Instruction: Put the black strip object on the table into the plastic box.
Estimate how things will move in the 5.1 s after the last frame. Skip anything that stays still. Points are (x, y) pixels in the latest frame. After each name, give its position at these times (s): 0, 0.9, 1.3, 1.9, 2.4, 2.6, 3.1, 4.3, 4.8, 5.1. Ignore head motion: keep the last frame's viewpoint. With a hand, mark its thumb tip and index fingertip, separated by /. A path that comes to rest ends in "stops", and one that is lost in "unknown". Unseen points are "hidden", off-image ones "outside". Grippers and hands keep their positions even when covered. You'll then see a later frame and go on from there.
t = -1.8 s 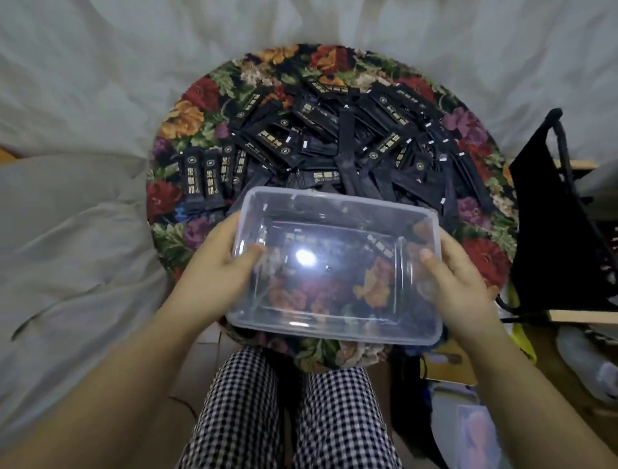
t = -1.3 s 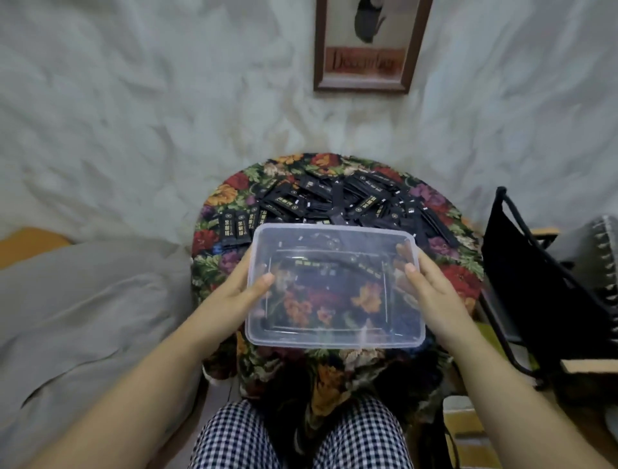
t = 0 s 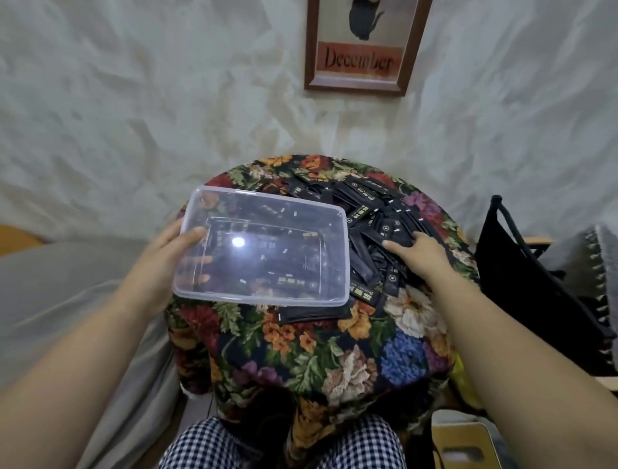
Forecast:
transparent plastic box: (265, 249) (275, 252) (281, 254) (313, 283) (314, 288) (313, 288) (312, 294) (316, 303) (326, 315) (325, 314)
bunch of black sachets: (401, 242) (403, 247) (416, 216) (296, 261) (291, 271) (290, 278) (275, 299) (259, 301) (269, 322) (269, 327)
left hand: (201, 227)/(206, 210) (211, 233)/(213, 216) (214, 236)/(215, 218) (254, 276)/(233, 238) (252, 287)/(234, 245) (251, 290)/(234, 247) (245, 288)/(232, 252) (238, 290)/(236, 256) (244, 308)/(242, 272) (245, 310)/(239, 271)
right hand: (380, 242)/(413, 233) (392, 251)/(392, 250) (392, 213)/(399, 208) (273, 275)/(283, 254) (274, 291)/(284, 281) (267, 292)/(277, 277) (261, 316)/(275, 303) (244, 283)/(254, 288) (272, 311)/(281, 308) (268, 321)/(278, 313)

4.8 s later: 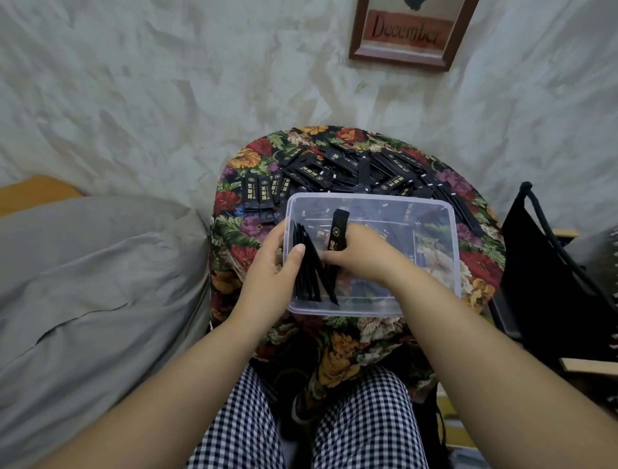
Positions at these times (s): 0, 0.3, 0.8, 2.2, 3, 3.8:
transparent plastic box: (372, 254) (371, 254) (371, 256) (385, 267) (373, 268) (372, 270)
bunch of black sachets: (314, 262) (314, 267) (313, 263) (311, 265) (302, 280) (305, 281)
left hand: (300, 242)/(298, 212) (301, 243)/(295, 212) (301, 244)/(299, 212) (294, 253)/(292, 229) (304, 276)/(303, 260) (311, 262)/(313, 272)
right hand: (318, 252)/(325, 252) (316, 260)/(321, 257) (320, 264)/(317, 257) (312, 276)/(319, 252) (308, 286)/(307, 262) (321, 297)/(307, 281)

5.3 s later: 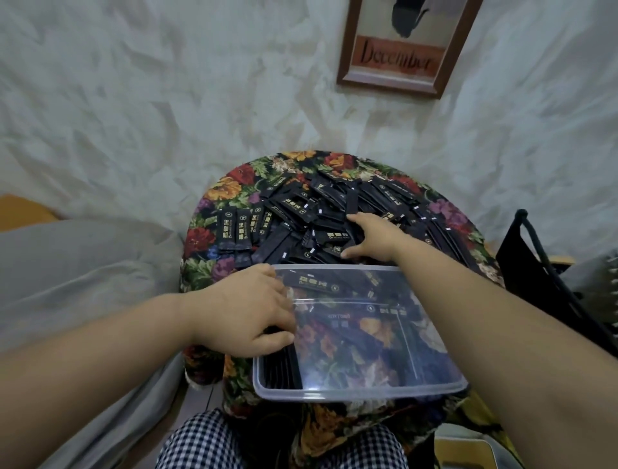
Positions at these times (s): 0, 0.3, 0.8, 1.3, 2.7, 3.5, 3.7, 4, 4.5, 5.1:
bunch of black sachets: (359, 224) (365, 222) (404, 220) (370, 209) (362, 203) (336, 319) (330, 340) (326, 350) (313, 350) (307, 355)
right hand: (339, 254)/(347, 213) (351, 236)/(353, 206) (410, 198)/(401, 192) (352, 189)/(370, 211) (347, 190)/(347, 187) (310, 313)/(316, 295) (307, 347)/(310, 325) (302, 352)/(307, 335) (290, 343)/(302, 332) (309, 356)/(311, 327)

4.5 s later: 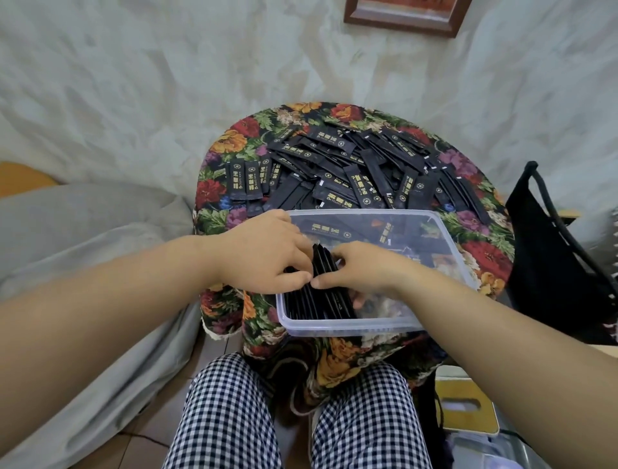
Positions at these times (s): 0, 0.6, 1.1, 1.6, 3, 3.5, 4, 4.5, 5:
bunch of black sachets: (330, 286) (325, 290) (323, 294) (324, 289) (327, 300) stops
bunch of black sachets: hidden hidden hidden hidden hidden (383, 173) (370, 171) (349, 176) (367, 154)
left hand: (314, 271)/(307, 281) (315, 272)/(318, 276) (314, 259)/(335, 248) (308, 253)/(336, 252) (329, 285)/(333, 280) (318, 280)/(326, 280) (312, 283)/(321, 282) (316, 281)/(324, 281) (318, 280)/(326, 280)
right hand: (308, 281)/(318, 273) (326, 293)/(326, 269) (333, 305)/(328, 273) (334, 299)/(330, 275) (338, 301)/(335, 288) (380, 163)/(377, 161) (355, 174)/(365, 171) (325, 184)/(333, 162) (356, 145)/(357, 149)

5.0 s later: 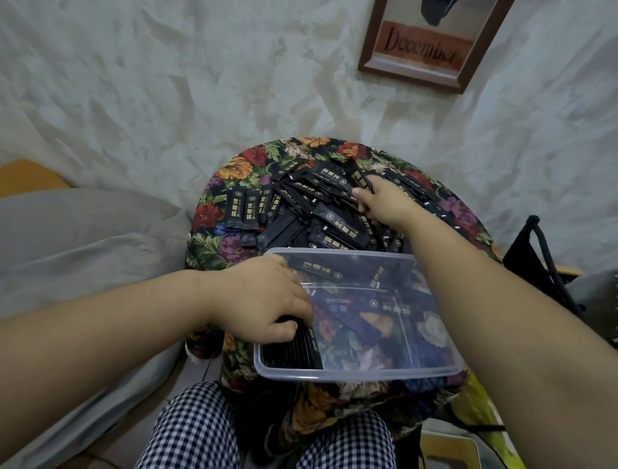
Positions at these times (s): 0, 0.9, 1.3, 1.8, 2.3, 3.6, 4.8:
bunch of black sachets: (365, 197) (326, 316) (325, 325) (319, 336) (320, 337) (309, 335) (309, 335)
left hand: (299, 325)/(310, 322) (297, 329)/(311, 327) (299, 330)/(311, 326) (309, 313)/(336, 288) (309, 310)/(338, 300) (315, 334)/(327, 329) (305, 322)/(314, 316)
right hand: (355, 187)/(356, 192) (319, 340)/(315, 322) (318, 346)/(316, 299) (323, 350)/(327, 330) (326, 349)/(328, 332) (384, 276)/(381, 274) (382, 202)/(395, 184)

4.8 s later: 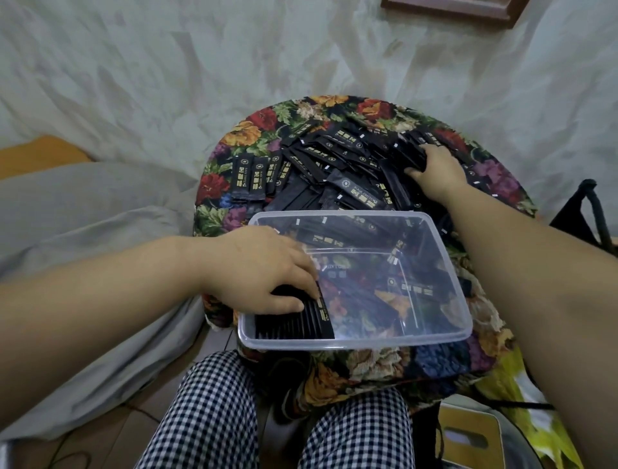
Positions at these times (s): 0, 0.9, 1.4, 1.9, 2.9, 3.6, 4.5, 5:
bunch of black sachets: (413, 162) (353, 271) (338, 283) (342, 288) (347, 293) (348, 292) (342, 301) (337, 303)
left hand: (309, 302)/(323, 294) (310, 309)/(326, 296) (313, 310)/(325, 292) (307, 308)/(326, 290) (318, 302)/(342, 261) (327, 284)/(348, 244) (327, 305)/(350, 269) (325, 319)/(352, 286)
right hand: (405, 167)/(421, 146) (344, 290)/(346, 287) (317, 300)/(324, 280) (321, 297)/(328, 274) (324, 298)/(332, 282) (343, 295)/(337, 292) (347, 294)/(339, 280) (343, 312)/(345, 311)

